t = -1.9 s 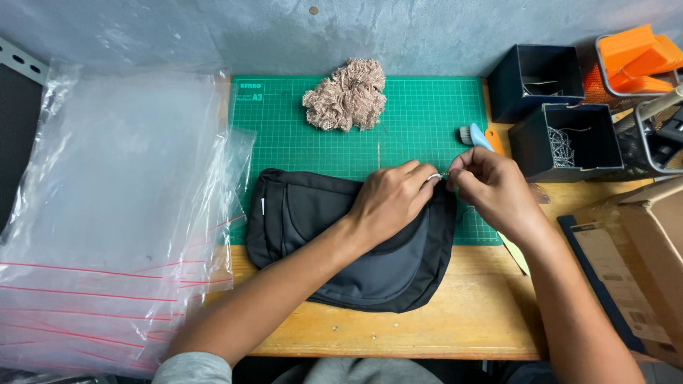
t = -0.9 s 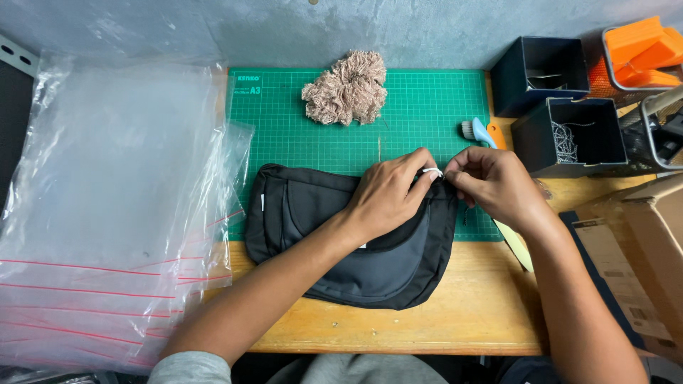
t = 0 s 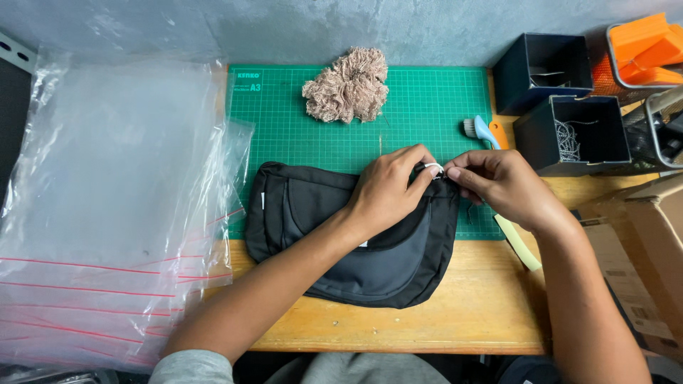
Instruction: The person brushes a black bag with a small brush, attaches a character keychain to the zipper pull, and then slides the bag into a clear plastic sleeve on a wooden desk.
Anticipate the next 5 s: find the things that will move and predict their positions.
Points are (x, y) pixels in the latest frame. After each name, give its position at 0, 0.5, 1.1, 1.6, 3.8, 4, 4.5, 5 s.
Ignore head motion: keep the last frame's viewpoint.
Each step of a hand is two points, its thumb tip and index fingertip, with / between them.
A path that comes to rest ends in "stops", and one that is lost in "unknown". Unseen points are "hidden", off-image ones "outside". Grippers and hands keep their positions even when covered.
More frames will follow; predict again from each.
black zippered bag: (349, 236) (349, 235) (353, 238) (361, 238) stops
skull character keychain tag: hidden hidden hidden hidden (655, 276) (517, 239) (478, 212) (505, 222)
small metal ball chain: (441, 175) (442, 172) (453, 176) hidden (486, 182) (489, 183) (478, 175) hidden
left hand: (437, 167)/(430, 170) (439, 177)/(432, 178) (445, 163)/(439, 163) (465, 196)/(469, 162) (470, 184)/(476, 184) (471, 187)/(478, 185) (459, 172)/(468, 177) (473, 203)/(482, 196)
right hand: (450, 171)/(444, 183) (446, 176)/(446, 178) (465, 174)/(461, 171) (468, 186)/(474, 185) outside (520, 217)/(521, 184) (482, 184)/(473, 187) (483, 196)/(480, 211)

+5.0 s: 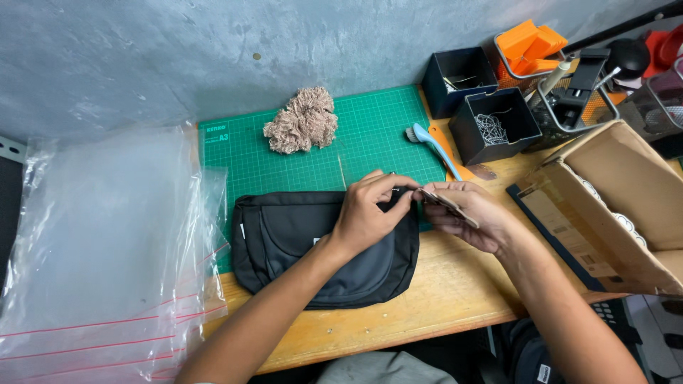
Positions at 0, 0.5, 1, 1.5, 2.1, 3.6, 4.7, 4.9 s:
skull character keychain tag: (448, 207) (482, 218) (448, 202) (428, 200) (423, 212) (425, 216) (405, 218) (405, 218)
left hand: (414, 196)/(419, 188) (408, 190)/(403, 194) (400, 185)/(400, 184) (398, 187)/(399, 184) (405, 199)/(410, 193) (407, 202)/(409, 195) (399, 195)/(410, 152) (398, 198)/(408, 151)
right hand: (425, 189)/(426, 202) (486, 200)/(452, 199) (436, 185)/(430, 181) (423, 190)/(420, 169) (418, 201)/(417, 192) (418, 202)/(418, 189) (405, 190)/(408, 184) (404, 193)/(402, 181)

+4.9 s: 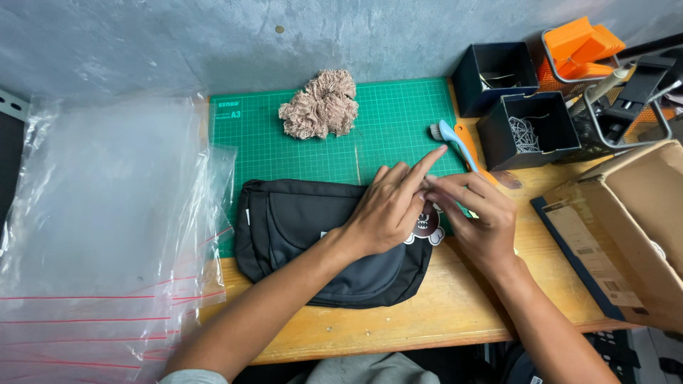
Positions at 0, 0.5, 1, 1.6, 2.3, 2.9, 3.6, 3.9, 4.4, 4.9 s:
skull character keychain tag: (425, 221) (427, 206) (430, 205) (431, 205) (407, 219) (411, 213) (417, 207) (417, 207) (419, 211) (420, 213)
left hand: (420, 197)/(437, 149) (430, 188)/(434, 192) (427, 182)/(430, 193) (428, 180)/(431, 170) (416, 195)/(407, 194) (420, 178)/(422, 180) (415, 186)/(428, 180) (416, 182)/(425, 179) (411, 177)/(417, 186) (411, 180)/(411, 185)
right hand: (427, 193)/(427, 180) (444, 179)/(441, 180) (439, 183)/(436, 184) (437, 174)/(436, 173) (420, 192)/(424, 191) (424, 184)/(426, 188) (423, 174)/(422, 169) (424, 178)/(421, 174) (419, 186)/(415, 182) (419, 185)/(414, 182)

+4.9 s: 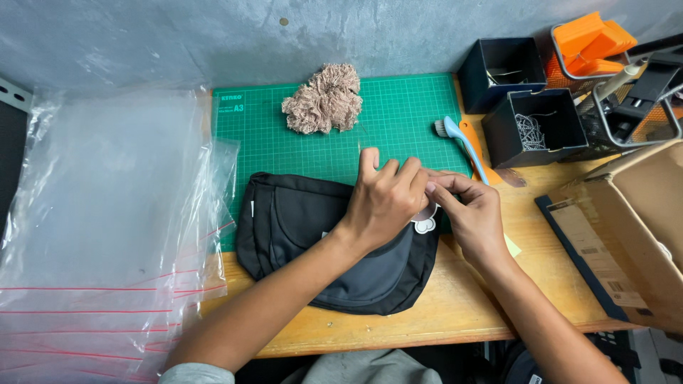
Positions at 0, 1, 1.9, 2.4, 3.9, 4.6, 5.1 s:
left hand: (416, 178)/(416, 183) (417, 188)/(421, 181) (427, 188)/(427, 183) (423, 178)/(427, 174) (429, 178)/(429, 175) stops
right hand: (423, 183)/(418, 180) (427, 179)/(425, 175) (434, 179)/(432, 171) (435, 177)/(433, 171) (435, 178)/(439, 179) stops

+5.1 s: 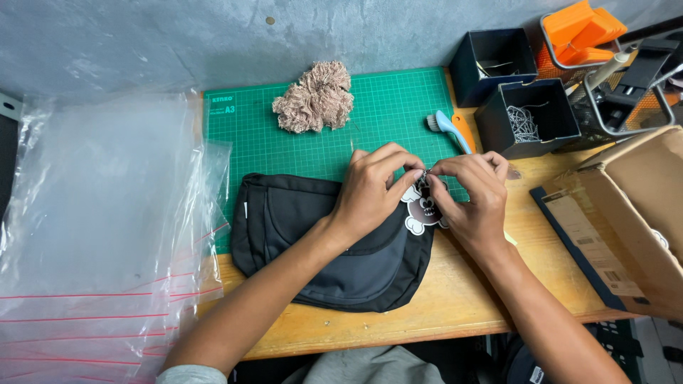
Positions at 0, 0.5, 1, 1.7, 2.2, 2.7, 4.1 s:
black zippered bag: (331, 242) (331, 242) (331, 242) (329, 242) (330, 242) (331, 256) (389, 252)
skull character keychain tag: (424, 207) (424, 209) (424, 207) (427, 207) (427, 205) (418, 233) (436, 255)
small metal ball chain: (427, 172) (432, 177) (434, 172) (435, 170) (434, 164) (424, 199) hidden
left hand: (419, 172)/(424, 169) (424, 181)/(428, 178) (420, 177)/(424, 174) (421, 186)/(424, 183) (414, 185)/(418, 184) (351, 147)/(338, 159) (157, 297)/(152, 282)
right hand: (429, 171)/(429, 174) (435, 174)/(437, 180) (440, 168)/(439, 168) (433, 170)/(436, 159) (434, 174)/(439, 153) (435, 200)/(436, 197) (296, 200)/(293, 172)

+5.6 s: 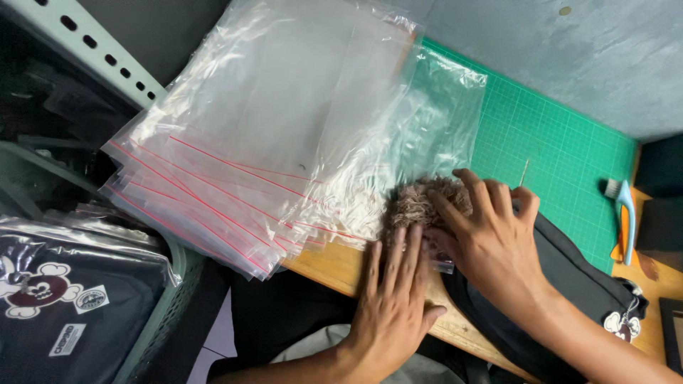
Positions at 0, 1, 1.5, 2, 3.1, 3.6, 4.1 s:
fluffy beige cloth: (427, 211) (475, 86) (330, 192) (382, 61) (318, 185) (389, 114) (472, 83)
clear plastic zip sleeve: (379, 149) (367, 156) (386, 167) (386, 173) (382, 165) (380, 159) (378, 160)
left hand: (448, 312)/(428, 242) (430, 297)/(436, 265) (415, 305)/(405, 251) (394, 284)/(382, 229) (369, 259)/(337, 217) (370, 255)/(336, 203) (371, 256)/(340, 203)
right hand: (434, 228)/(427, 194) (501, 79)/(499, 57) (336, 215)/(340, 199) (389, 78)/(390, 61) (330, 196)/(307, 170) (392, 134)/(392, 96) (467, 105)/(466, 72)

